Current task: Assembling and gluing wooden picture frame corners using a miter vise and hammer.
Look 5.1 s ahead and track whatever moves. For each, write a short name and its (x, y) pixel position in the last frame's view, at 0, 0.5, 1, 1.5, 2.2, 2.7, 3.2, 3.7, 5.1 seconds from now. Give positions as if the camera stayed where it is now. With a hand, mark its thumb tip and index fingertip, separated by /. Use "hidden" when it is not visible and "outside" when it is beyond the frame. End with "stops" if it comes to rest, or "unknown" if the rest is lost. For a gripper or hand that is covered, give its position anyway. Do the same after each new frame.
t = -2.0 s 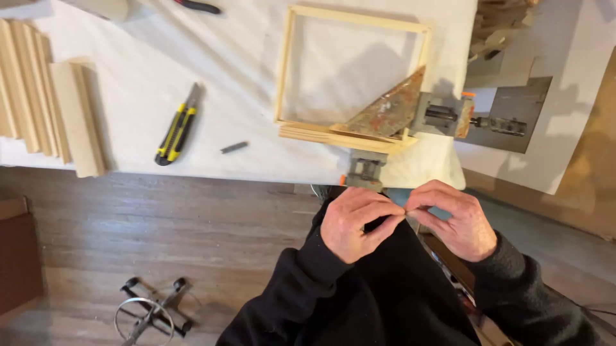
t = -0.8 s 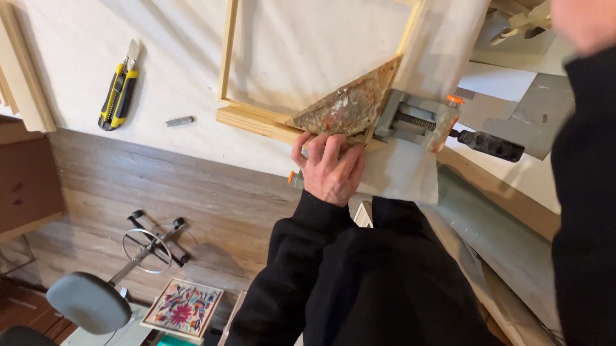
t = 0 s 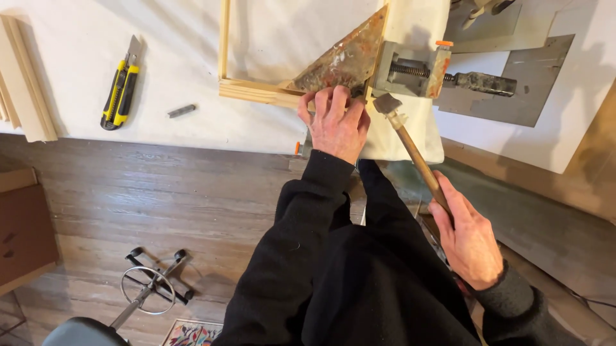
wooden-handled hammer: (416, 159) (413, 155) (414, 154) (413, 153) (410, 154) (437, 169) (509, 219) (438, 176) (438, 169)
left hand: (363, 112)/(360, 108) (364, 112)/(359, 109) (364, 113)/(360, 109) (364, 112)/(360, 108) (364, 113)/(360, 108) (366, 115)/(363, 114) (365, 113)/(354, 71) (364, 119)/(357, 75) (362, 113)/(361, 78)
right hand: (433, 207)/(441, 173) (431, 203)/(437, 170) (431, 202)/(438, 169) (429, 203)/(437, 169) (428, 204)/(435, 171) (450, 216)/(457, 184) (483, 271)/(490, 239) (449, 222)/(456, 202) (443, 222)/(448, 206)

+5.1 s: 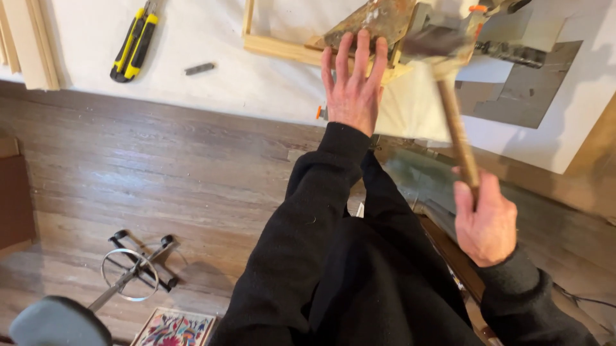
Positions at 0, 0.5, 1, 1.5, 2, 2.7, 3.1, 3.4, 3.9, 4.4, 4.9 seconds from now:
wooden-handled hammer: (454, 120) (463, 112) (432, 110) (461, 108) (518, 54) outside outside outside outside stops
black vise screw handle: (515, 54) (515, 54) (515, 54) (515, 54) (515, 54) (515, 54) (515, 54) (498, 44) (502, 24) (496, 56) (524, 39)
black vise screw handle: hidden hidden hidden hidden hidden hidden (333, 164) (331, 164) (339, 164) (338, 179) (342, 190)
left hand: (375, 81)/(379, 37) (372, 80)/(380, 37) (375, 76)/(378, 34) (371, 78)/(375, 37) (380, 86)/(376, 36) (379, 137)/(377, 130) (338, 163)/(323, 160) (342, 158)/(329, 170) (357, 172)/(342, 184) (349, 187)/(330, 179) (328, 182)/(347, 183)
right hand: (454, 185)/(458, 170) (470, 174)/(476, 163) (446, 174)/(452, 165) (462, 176)/(468, 166) (497, 176)/(497, 165) (582, 43)/(590, 36) outside (482, 61)/(476, 77) (469, 65)/(485, 51) (504, 60)/(489, 91) (514, 63)/(511, 63)

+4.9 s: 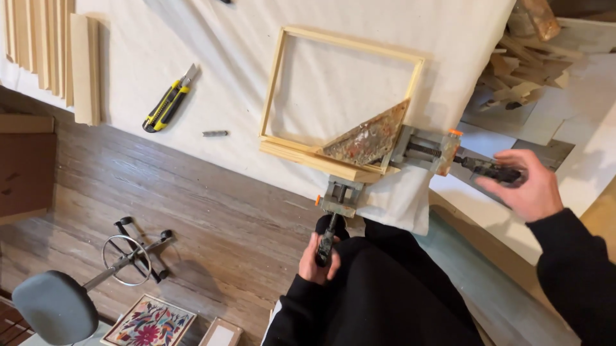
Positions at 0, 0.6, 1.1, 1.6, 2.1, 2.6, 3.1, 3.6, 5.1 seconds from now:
light wooden picture frame: (342, 99) (342, 99) (342, 99) (342, 99) (331, 96) (326, 89) (192, 187) (171, 330) (62, 86)
paint-stained triangular plate: (372, 137) (372, 137) (362, 129) (354, 125) (330, 109) stops
black vise screw handle: (496, 171) (490, 168) (479, 163) stops
left hand: (315, 236)/(332, 239) (314, 231)/(335, 250) (351, 172)/(318, 136) (343, 152)/(301, 104) (263, 111)/(242, 98) (212, 102)/(212, 83) (21, 231)/outside (44, 283)/(46, 250) outside
right hand: (496, 171)/(497, 166) (488, 175)/(505, 160) (494, 174)/(528, 153) (488, 165)/(508, 147) (411, 62)/(421, 46) (440, 66)/(450, 25) (415, 215)/(433, 177) unknown

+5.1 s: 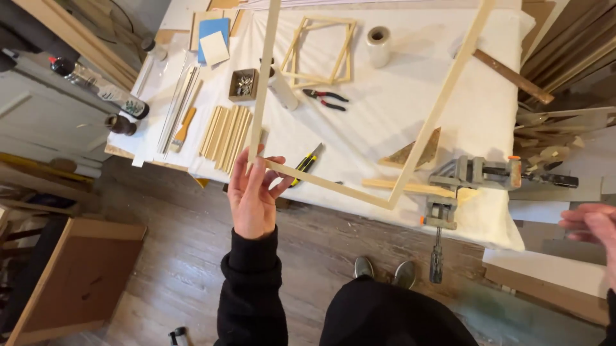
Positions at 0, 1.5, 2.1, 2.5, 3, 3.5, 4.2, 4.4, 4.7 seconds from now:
light wooden picture frame: (366, 82) (318, 47) (321, 49) (321, 49) (325, 44) (328, 45) (312, 23) (310, 27) (312, 39)
light wooden picture frame: (321, 52) (321, 52) (321, 52) (321, 52) (321, 52) (323, 45) (321, 44) (313, 38) (313, 38)
left hand: (257, 163)/(258, 146) (285, 85)/(289, 84) (277, 84)/(278, 86) (282, 86)/(284, 79) (289, 83)/(283, 70) (289, 73)/(290, 68) (283, 65)/(287, 64) (275, 55)/(279, 54) (286, 62)/(289, 59)
right hand: (598, 212)/(586, 213) (474, 278)/(463, 292) (372, 147)/(372, 151) (338, 82)/(353, 70) (340, 85)/(358, 69) (343, 76)/(360, 66) (334, 49)/(349, 43) (335, 53)/(348, 46) (341, 55)/(348, 48)

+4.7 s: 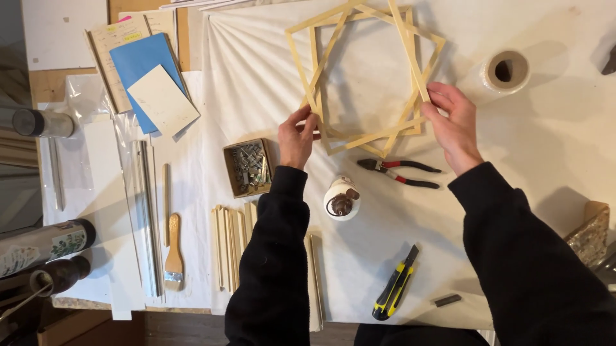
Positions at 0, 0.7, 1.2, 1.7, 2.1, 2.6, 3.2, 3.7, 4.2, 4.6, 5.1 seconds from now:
light wooden picture frame: (358, 77) (358, 76) (358, 73) (372, 88) stops
yellow and black utility knife: (395, 285) (395, 285) (395, 285) (395, 285) (395, 285) (403, 291) outside outside outside outside outside
left hand: (314, 114)/(311, 103) (301, 123)/(292, 106) (310, 119)/(307, 104) (293, 124)/(284, 107) (371, 274)/(361, 257) (423, 307)/(404, 279) outside (611, 297)/outside (615, 298)/outside stops
right hand: (424, 104)/(428, 84) (421, 110)/(433, 93) (417, 117)/(422, 100) (436, 124)/(437, 109) (466, 278)/(469, 292) outside outside outside outside outside outside

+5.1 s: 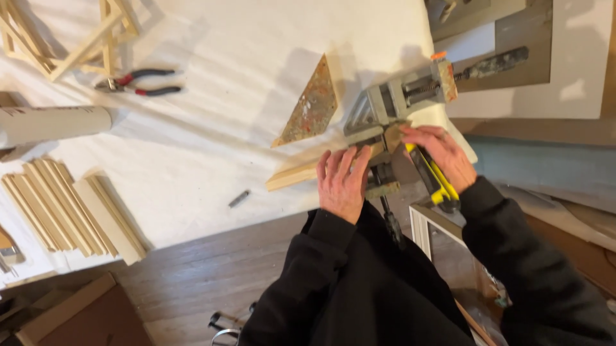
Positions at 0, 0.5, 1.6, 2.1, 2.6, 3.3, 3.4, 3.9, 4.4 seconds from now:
yellow and black utility knife: (430, 173) (430, 182) (497, 222) (385, 244) (196, 180) (138, 145) stops
left hand: (363, 168)/(367, 146) (368, 169)/(368, 146) (416, 254)/(406, 235) (187, 324)/(198, 314) (187, 313)/(199, 321) (94, 220)/(90, 220) (94, 213)/(91, 213) (96, 207)/(97, 210) (93, 207)/(94, 214)
right hand: (411, 156)/(406, 138) (419, 167)/(404, 154) (455, 225)/(442, 207) (369, 249)/(353, 244) (211, 189)/(194, 162) (159, 205)/(148, 189) (176, 215)/(169, 201) (207, 221)/(206, 211) (173, 244)/(174, 233)

